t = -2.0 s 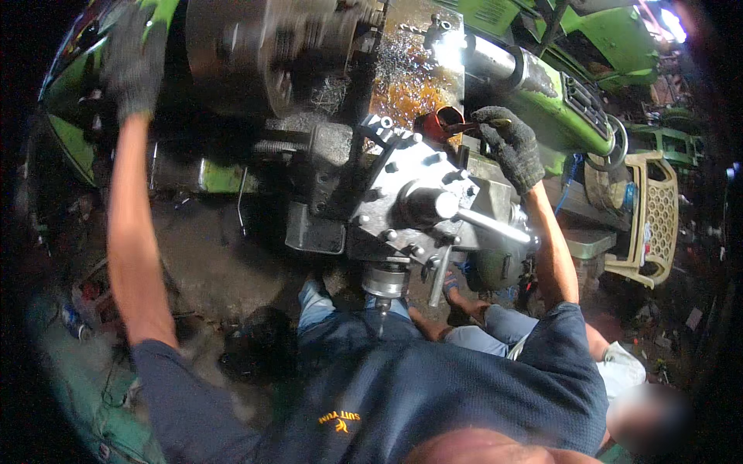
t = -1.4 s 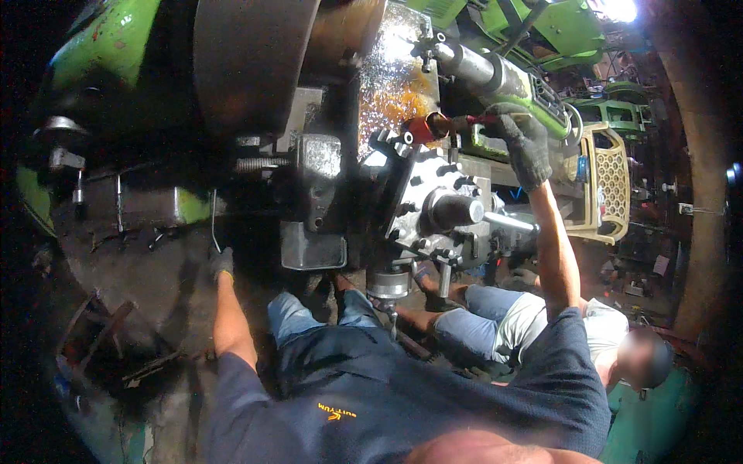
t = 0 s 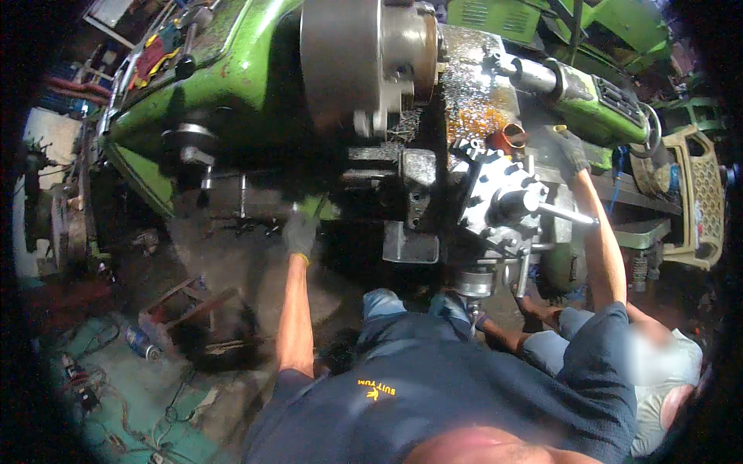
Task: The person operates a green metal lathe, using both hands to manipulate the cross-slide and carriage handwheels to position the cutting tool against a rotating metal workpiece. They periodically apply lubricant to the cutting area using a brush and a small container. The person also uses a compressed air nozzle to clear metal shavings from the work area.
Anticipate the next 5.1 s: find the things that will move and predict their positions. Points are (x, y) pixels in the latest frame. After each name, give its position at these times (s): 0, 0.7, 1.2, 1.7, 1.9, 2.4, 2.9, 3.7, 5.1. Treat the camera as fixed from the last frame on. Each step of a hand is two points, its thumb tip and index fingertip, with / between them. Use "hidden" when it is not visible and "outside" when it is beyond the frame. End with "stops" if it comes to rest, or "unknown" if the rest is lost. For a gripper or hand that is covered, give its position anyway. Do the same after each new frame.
green lathe tailstock: (594, 107) (596, 120) (595, 126) (581, 117) (579, 116) (589, 112) (597, 118) stops
left hand: (313, 218)/(305, 216) (232, 44)/(239, 21) (215, 67)/(223, 42) (227, 56)/(234, 31) (225, 56)/(232, 30) (237, 56)/(244, 30) (252, 40)/(254, 24) (269, 33)/(271, 23) (266, 22)/(253, 9)
right hand: (547, 128)/(546, 131) (626, 170)/(626, 170) (620, 165)/(619, 164) (614, 156)/(614, 154) (612, 156)/(612, 153) (617, 163)/(618, 158) (612, 184)/(614, 177) (573, 208)/(577, 203) (575, 208)/(579, 203)

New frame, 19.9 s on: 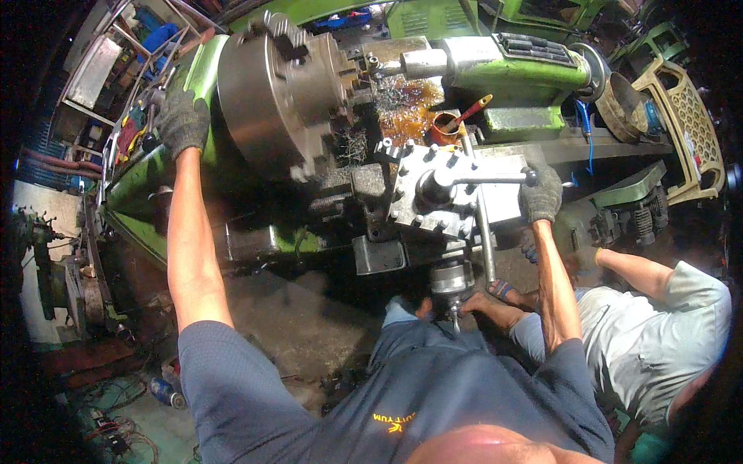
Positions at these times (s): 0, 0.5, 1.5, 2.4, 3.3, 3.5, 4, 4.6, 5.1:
bent metal lathe control lever: (298, 241) (298, 241) (298, 241) (298, 238) (298, 239) (298, 239) (298, 241) (307, 249) (313, 261)
left hand: (199, 101)/(188, 94) (198, 102)/(189, 93) (290, 259)/(302, 261) (300, 247)/(298, 252) (301, 247)/(298, 251) (301, 247)/(298, 252) (303, 250)/(301, 253) (322, 278)/(316, 279) (329, 296)/(324, 291)

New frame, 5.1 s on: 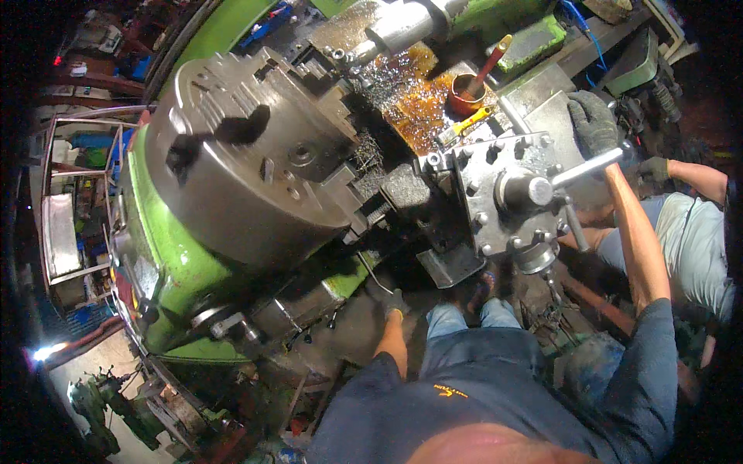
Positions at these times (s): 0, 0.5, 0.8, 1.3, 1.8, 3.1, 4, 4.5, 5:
left hand: (405, 300)/(398, 297) (367, 292)/(363, 287) (216, 294)/(207, 283) (157, 227)/(153, 226) (153, 228)/(151, 224) stops
right hand: (574, 105)/(576, 98) (571, 101)/(571, 95) (567, 99)/(565, 94) (565, 100)/(565, 92) (568, 98)/(567, 87) (568, 101)/(568, 92) stops

